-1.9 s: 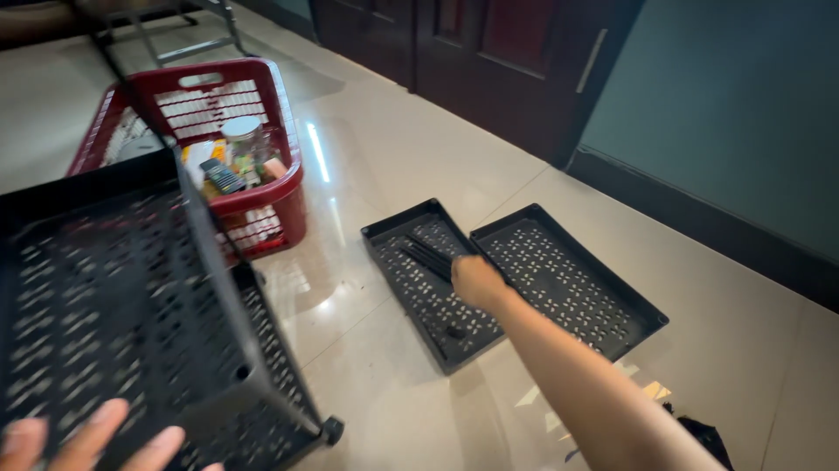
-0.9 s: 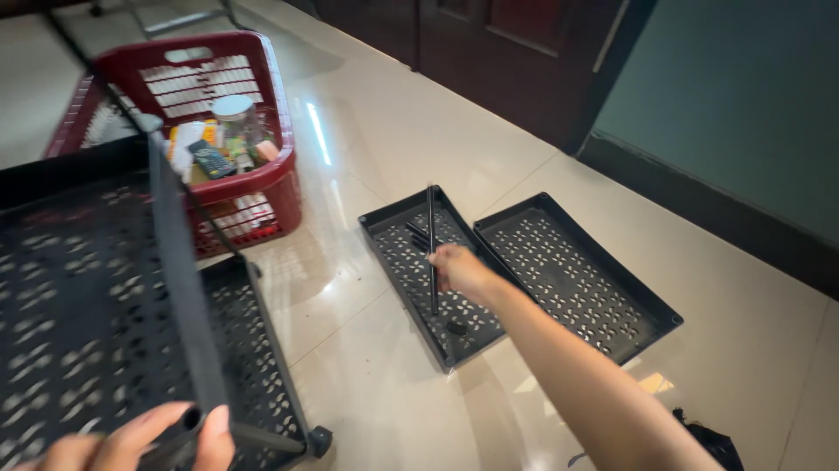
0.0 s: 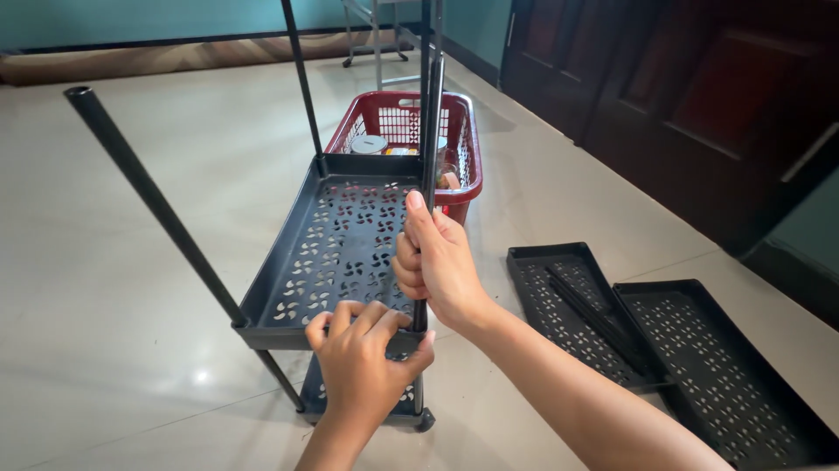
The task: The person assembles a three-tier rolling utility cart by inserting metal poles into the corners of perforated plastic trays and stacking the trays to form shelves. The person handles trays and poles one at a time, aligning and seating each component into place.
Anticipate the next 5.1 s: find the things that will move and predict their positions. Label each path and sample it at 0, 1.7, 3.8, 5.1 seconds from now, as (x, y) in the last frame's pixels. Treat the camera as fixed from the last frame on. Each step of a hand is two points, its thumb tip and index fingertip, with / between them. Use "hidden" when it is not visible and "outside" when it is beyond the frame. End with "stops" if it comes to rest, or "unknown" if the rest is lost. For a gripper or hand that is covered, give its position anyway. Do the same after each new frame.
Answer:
black wheeled cart frame with shelves: (343, 262) (340, 253) (333, 254) (339, 298)
black metal pole: (429, 196) (401, 202) hidden (243, 354)
black perforated plastic tray: (718, 373) (718, 373) (708, 118) (289, 83)
left hand: (430, 336)/(405, 329) (417, 332)/(393, 320) (200, 266)/(195, 261) (203, 288)/(218, 271)
right hand: (420, 196)/(428, 243) (370, 177)/(382, 232) (727, 219)/(721, 197) (420, 123)/(394, 102)

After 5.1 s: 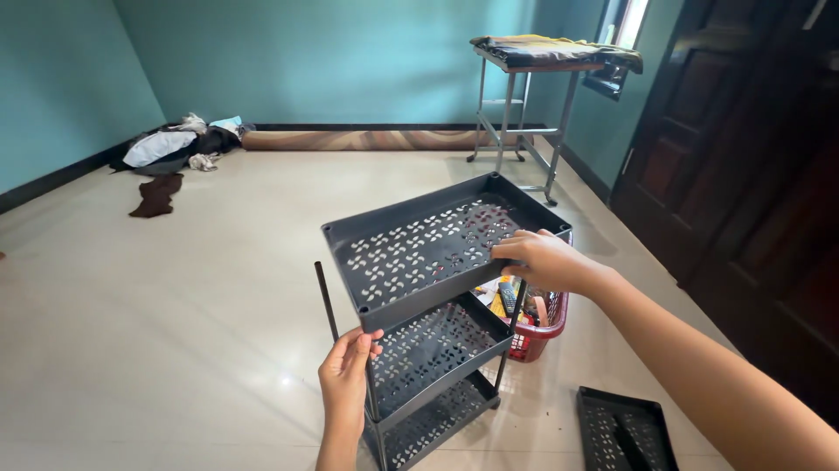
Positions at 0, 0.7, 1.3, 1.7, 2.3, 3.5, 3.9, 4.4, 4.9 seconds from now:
black wheeled cart frame with shelves: (430, 366) (438, 364) (429, 369) (422, 375) (426, 378) (417, 365) (416, 362) stops
black metal pole: (371, 379) (378, 377) (394, 380) (398, 380) (406, 387) hidden hidden hidden hidden
black perforated plastic tray: (439, 249) (430, 254) (425, 259) (416, 265) (399, 266) (437, 255) (434, 252) (420, 259) (422, 258)
left hand: (365, 337)/(372, 328) (351, 320)/(385, 333) (388, 312)/(389, 323) (394, 298)/(387, 319) (391, 295)/(406, 328) (421, 335)/(411, 330) (420, 336)/(410, 325) (422, 334)/(415, 328) (423, 336)/(420, 329)
right hand: (506, 277)/(494, 259) (513, 272)/(485, 265) (484, 291)/(477, 269) (434, 310)/(401, 337) (404, 298)/(395, 325) (429, 300)/(420, 317) stops

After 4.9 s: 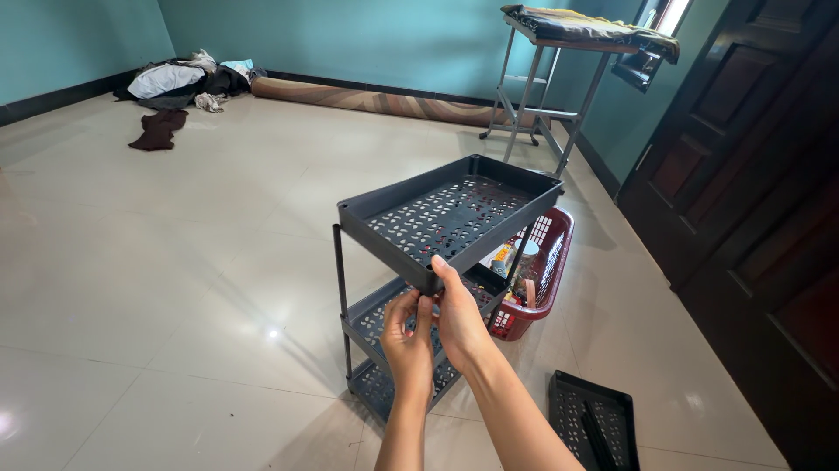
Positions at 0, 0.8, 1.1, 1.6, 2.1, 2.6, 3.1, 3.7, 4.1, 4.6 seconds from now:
black wheeled cart frame with shelves: (413, 327) (415, 326) (412, 327) (421, 353) (454, 373) (478, 386) (475, 379) (477, 378) (473, 379) (466, 365)
black metal pole: hidden hidden hidden (471, 368) (539, 392) (567, 400) (560, 394) (562, 393) (553, 394) (545, 383)
black perforated plastic tray: (452, 216) (448, 216) (447, 215) (432, 230) (485, 233) (523, 252) (523, 248) (517, 252) (515, 251) (513, 235)
left hand: (429, 301)/(426, 295) (436, 309)/(430, 298) (434, 309)/(424, 297) (344, 297)/(334, 285) (419, 313)/(427, 309) (448, 326)/(449, 309) (442, 319)/(444, 302) (443, 317)/(445, 304) (436, 312)/(439, 300) (423, 302)/(427, 291)
right hand: (441, 264)/(422, 281) (445, 270)/(420, 285) (441, 271)/(418, 286) (485, 282)/(464, 312) (578, 294)/(532, 307) (627, 319)/(572, 339) (626, 315)/(575, 337) (622, 312)/(563, 329) (609, 316)/(553, 331) (594, 309)/(557, 344)

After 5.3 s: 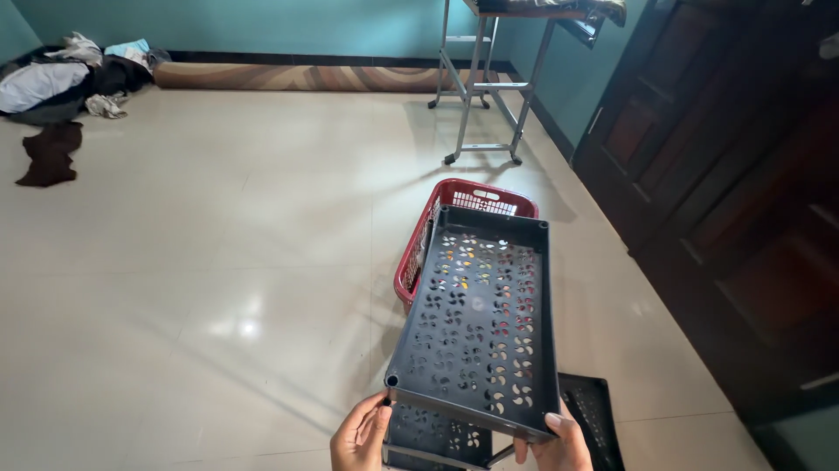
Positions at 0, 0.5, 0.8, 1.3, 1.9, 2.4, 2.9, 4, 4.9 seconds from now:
black wheeled cart frame with shelves: (439, 432) (455, 434) (463, 456) (475, 470) (433, 415) (430, 412) (441, 396) (445, 396) (396, 462)
black perforated plastic tray: (476, 318) (478, 307) (477, 315) (490, 322) (468, 333) (438, 317) (437, 300) (447, 300) (396, 332)
left hand: (385, 412)/(384, 396) (385, 411)/(382, 396) (376, 389)/(391, 396) (393, 388)/(401, 378) outside/(467, 447) (542, 433)/(508, 406) (320, 327)/(315, 332) (351, 373)/(337, 371) (337, 445)/(318, 440)
right hand: (553, 415)/(525, 377) (559, 411)/(525, 374) (557, 420)/(523, 387) (574, 433)/(549, 381) (604, 360)/(574, 340) (570, 372)/(536, 399) (563, 350)/(559, 337) (573, 299)/(560, 311) (458, 287)/(463, 264)

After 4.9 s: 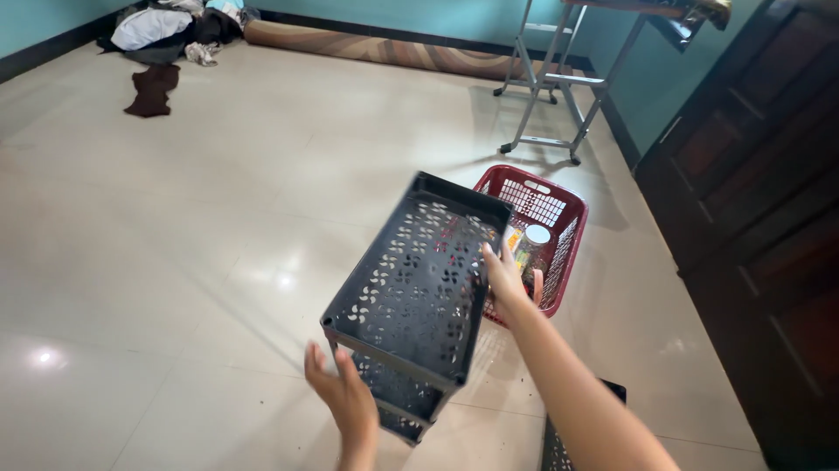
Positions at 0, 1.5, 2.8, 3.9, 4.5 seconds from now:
black wheeled cart frame with shelves: (393, 386) (424, 313) (426, 335) (411, 369) (407, 361)
black perforated plastic tray: (417, 277) (445, 230) (433, 256) (418, 297) (415, 297)
left hand: (347, 352)/(331, 347) (347, 261)/(326, 264) (337, 299)/(328, 292) (313, 253)/(302, 252) (313, 229)/(320, 262)
right hand: (483, 248)/(493, 231) (534, 294)/(530, 285) (549, 272)/(545, 258) (516, 236)/(519, 240) (499, 215)/(487, 237)

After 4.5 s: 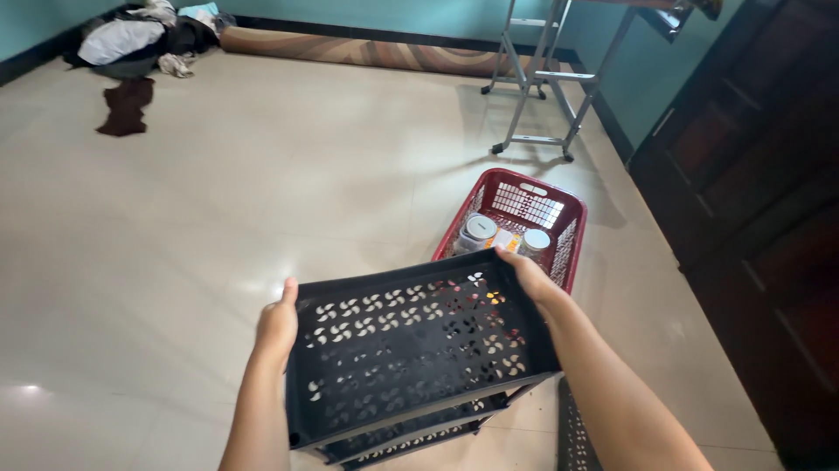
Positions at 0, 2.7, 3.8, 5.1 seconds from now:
black wheeled cart frame with shelves: (409, 425) hidden (290, 276) (165, 257)
black perforated plastic tray: (413, 347) hidden (401, 321) (315, 321)
dark blue cloth: hidden (556, 253) (267, 362) (310, 395)
right hand: (500, 247)/(488, 270) (548, 270)/(569, 242) (293, 393)/(268, 339) (352, 417)/(296, 425)

